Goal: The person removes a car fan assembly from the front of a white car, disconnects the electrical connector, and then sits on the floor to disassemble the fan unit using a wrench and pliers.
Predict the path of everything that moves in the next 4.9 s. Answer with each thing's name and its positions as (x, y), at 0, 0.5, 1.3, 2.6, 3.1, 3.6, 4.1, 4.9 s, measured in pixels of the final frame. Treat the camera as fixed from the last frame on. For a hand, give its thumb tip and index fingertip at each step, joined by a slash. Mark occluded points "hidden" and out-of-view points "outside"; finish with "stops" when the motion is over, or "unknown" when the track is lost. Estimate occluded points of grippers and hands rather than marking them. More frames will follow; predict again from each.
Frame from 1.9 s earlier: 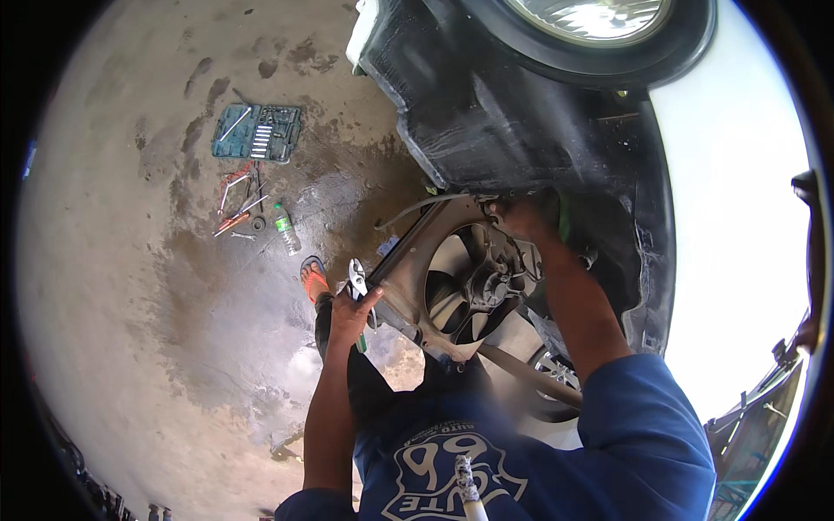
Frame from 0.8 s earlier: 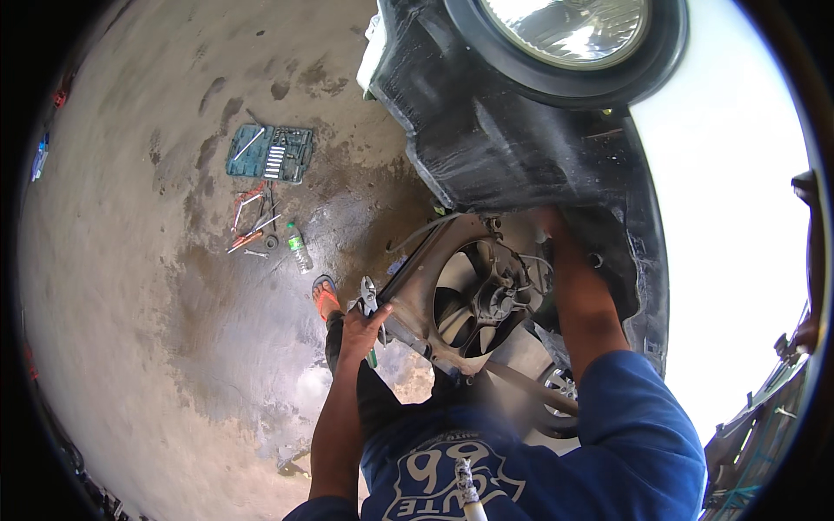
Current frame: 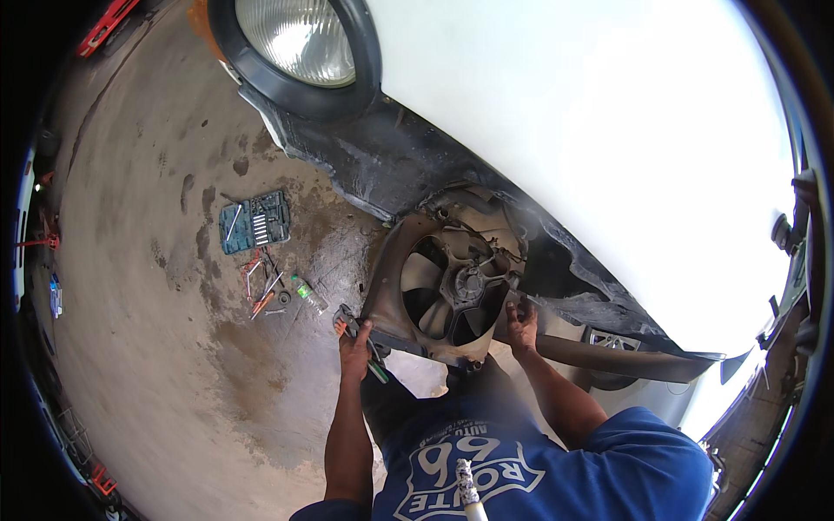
pliers and green-handled screwdriver: (352, 331) (356, 333) (356, 338) (364, 334) (363, 335) (363, 326) (359, 325) (369, 324)
left hand: (368, 323)/(364, 325) (372, 327)/(366, 335) (375, 329)/(365, 334) (388, 324)/(366, 321) (390, 326)/(367, 319) (384, 320)/(369, 325) (382, 318)/(371, 325) (392, 319)/(371, 316)
right hand: (506, 303)/(517, 298) (499, 315)/(480, 320) (495, 319)/(480, 325) (502, 311)/(482, 322) (494, 316)/(478, 318) (496, 316)/(480, 318) (494, 315)/(481, 320) (503, 310)/(486, 320)

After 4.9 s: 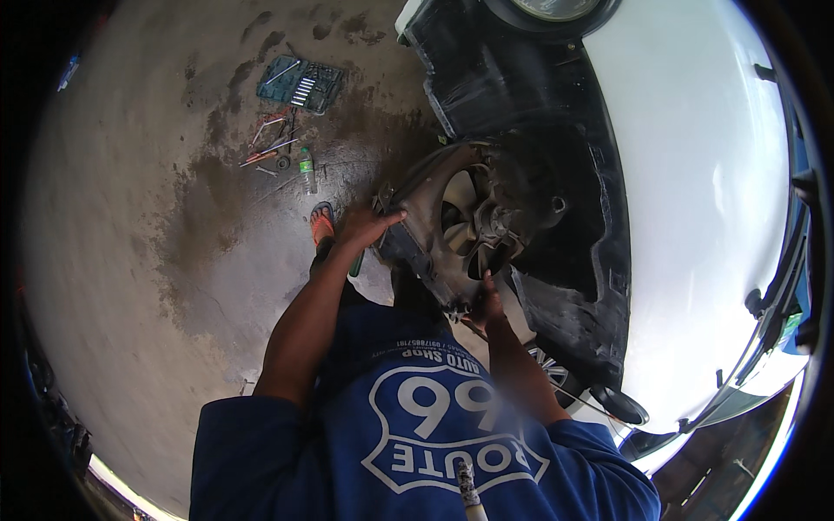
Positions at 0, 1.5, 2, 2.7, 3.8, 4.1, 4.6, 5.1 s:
radiator and fan assembly: (456, 232) (458, 224) (463, 223) (460, 223) (398, 264) (387, 272) (392, 255) (384, 246)
pliers and green-handled screwdriver: (375, 214) (374, 211) (357, 244) (380, 210) (327, 250) (330, 274) (335, 275) (313, 271)
left hand: (404, 218)/(378, 209) (398, 214)/(379, 220) (392, 211)/(376, 220) (403, 213)/(380, 226) (346, 257)/(332, 260) (355, 255)/(340, 262) (361, 253)/(346, 250) (339, 256)/(328, 254)
right hand: (489, 272)/(464, 277) (487, 278)/(490, 270) (451, 269)/(462, 266) (458, 261)/(460, 253) (409, 295)/(409, 289) (398, 290)/(399, 287) (403, 268)/(402, 276) (388, 269)/(390, 262)

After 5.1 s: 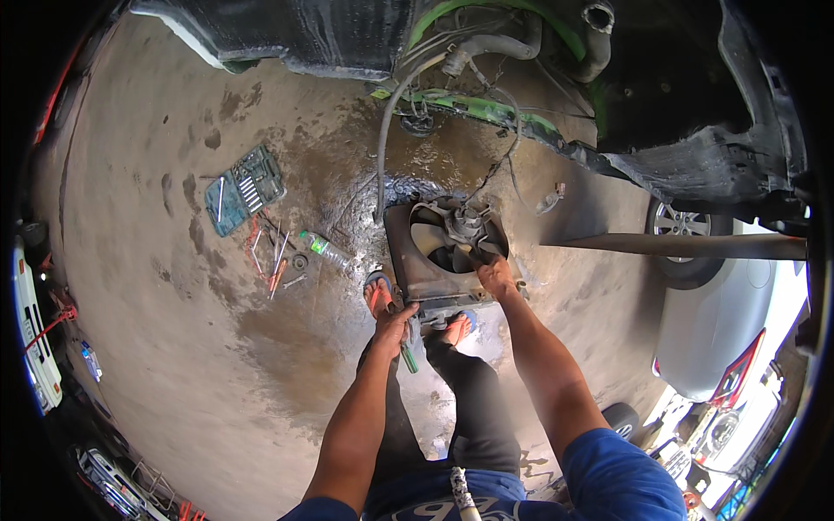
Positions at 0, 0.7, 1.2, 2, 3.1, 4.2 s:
radiator and fan assembly: (451, 250) (450, 225) (450, 191) (444, 161) (455, 161) (456, 160)
pliers and green-handled screwdriver: (405, 341) (410, 303) (411, 265) (405, 225) (411, 272) (438, 285)
gray wiring harness with connectors: (513, 146) (513, 146) (513, 146) (513, 146) (513, 146) (490, 151)
left hand: (416, 304)/(405, 312) (414, 280)/(404, 285) (415, 254)/(406, 259) (413, 220)/(401, 222) (406, 267)/(402, 267) (495, 135)/(487, 138)
right hand: (476, 265)/(472, 257) (474, 245)/(472, 236) (467, 222)/(474, 224) (473, 170)/(468, 170) (462, 173)/(469, 171) (454, 179)/(455, 174)

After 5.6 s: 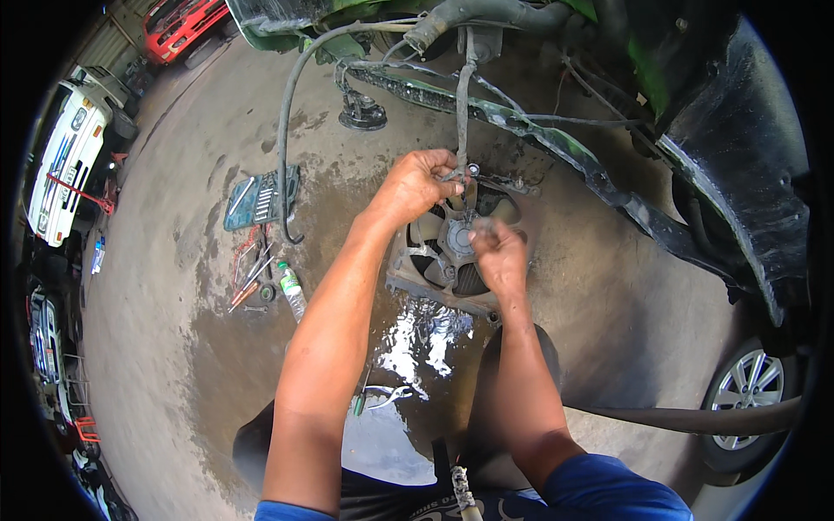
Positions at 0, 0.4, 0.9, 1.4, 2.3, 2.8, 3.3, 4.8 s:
radiator and fan assembly: (456, 250) (452, 258) (445, 275) (459, 276) (455, 276) (456, 274) (448, 278) (443, 267)
gray wiring harness with connectors: (461, 169) (458, 174) (455, 177) (452, 181) (449, 182) (457, 175) (471, 174) (465, 172)
left hand: (457, 190)/(458, 175) (456, 186)/(452, 178) (444, 198)/(450, 195) (453, 205)/(453, 196) (449, 211)/(447, 199) (451, 204)/(452, 202) (461, 219)/(460, 210) (452, 209)/(448, 205)
right hand: (468, 238)/(473, 230) (456, 197)/(459, 196) (457, 204)/(453, 203) (460, 207)/(455, 208) (459, 212)/(457, 211) (461, 208)/(461, 207) (470, 213)/(468, 205) (509, 193)/(512, 196)

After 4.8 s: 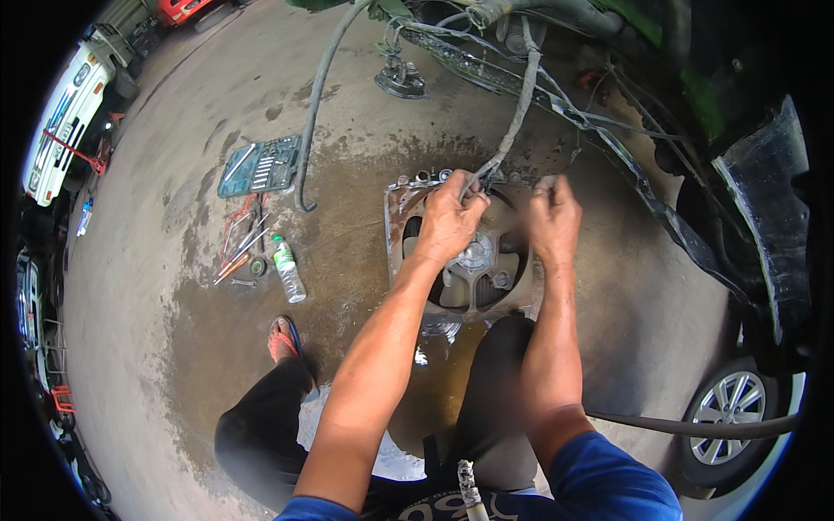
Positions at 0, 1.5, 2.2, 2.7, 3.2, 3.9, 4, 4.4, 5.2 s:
radiator and fan assembly: (463, 254) (453, 268) (435, 282) (431, 289) (460, 269) (442, 280) (442, 278) (471, 277) (465, 264)
gray wiring harness with connectors: (498, 159) (493, 167) (492, 180) (488, 178) (498, 176) (484, 174) stops
left hand: (480, 195)/(475, 191) (479, 208)/(478, 199) (475, 231)/(481, 240) (458, 223)/(465, 226) (485, 225)/(487, 218) (464, 220)/(457, 202) (468, 219)/(463, 205) (468, 214)/(472, 206) (463, 200)/(474, 209)
right hand: (540, 187)/(542, 190) (499, 182)/(493, 178) (510, 127)/(497, 138) (487, 198)/(481, 197) (499, 216)/(498, 210) (472, 213)/(471, 215) (474, 212)/(473, 213) (485, 214)/(485, 214) (485, 214)/(484, 206)

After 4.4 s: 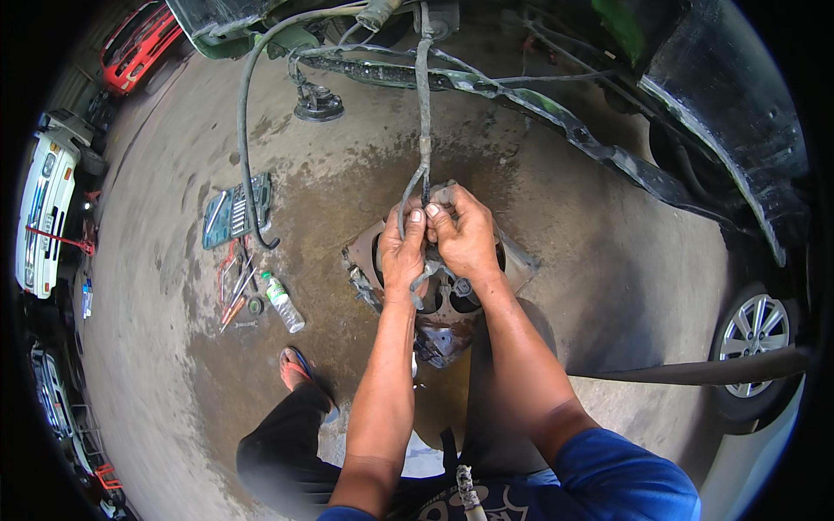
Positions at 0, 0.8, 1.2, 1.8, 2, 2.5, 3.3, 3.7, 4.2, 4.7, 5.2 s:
radiator and fan assembly: (438, 271) (428, 260) (439, 271) (412, 264) (412, 262) (426, 264) (430, 266) (434, 264) (436, 251) (441, 235) (438, 229)
gray wiring harness with connectors: (425, 167) (418, 165) (425, 162) (434, 163) (433, 162) (440, 159) (425, 158) (423, 156) (428, 152) (436, 148) (452, 137)
left hand: (419, 211)/(422, 203) (411, 200)/(426, 204) (416, 202)/(432, 206) (426, 229)/(434, 213) (424, 225)/(432, 211) (430, 227)/(440, 209) (412, 186)/(420, 206) (412, 183)/(425, 199) (422, 181)/(414, 182) (395, 206)/(392, 218) (382, 296)/(380, 293)
right hand: (435, 207)/(436, 207) (435, 207)/(432, 199) (435, 208)/(438, 199) (430, 204)/(428, 199) (426, 203)/(431, 201) (439, 203)/(450, 205) (449, 253)/(452, 217) (440, 266)/(443, 216) (437, 252)/(452, 214) (439, 247)/(460, 212) (442, 241)/(462, 210)

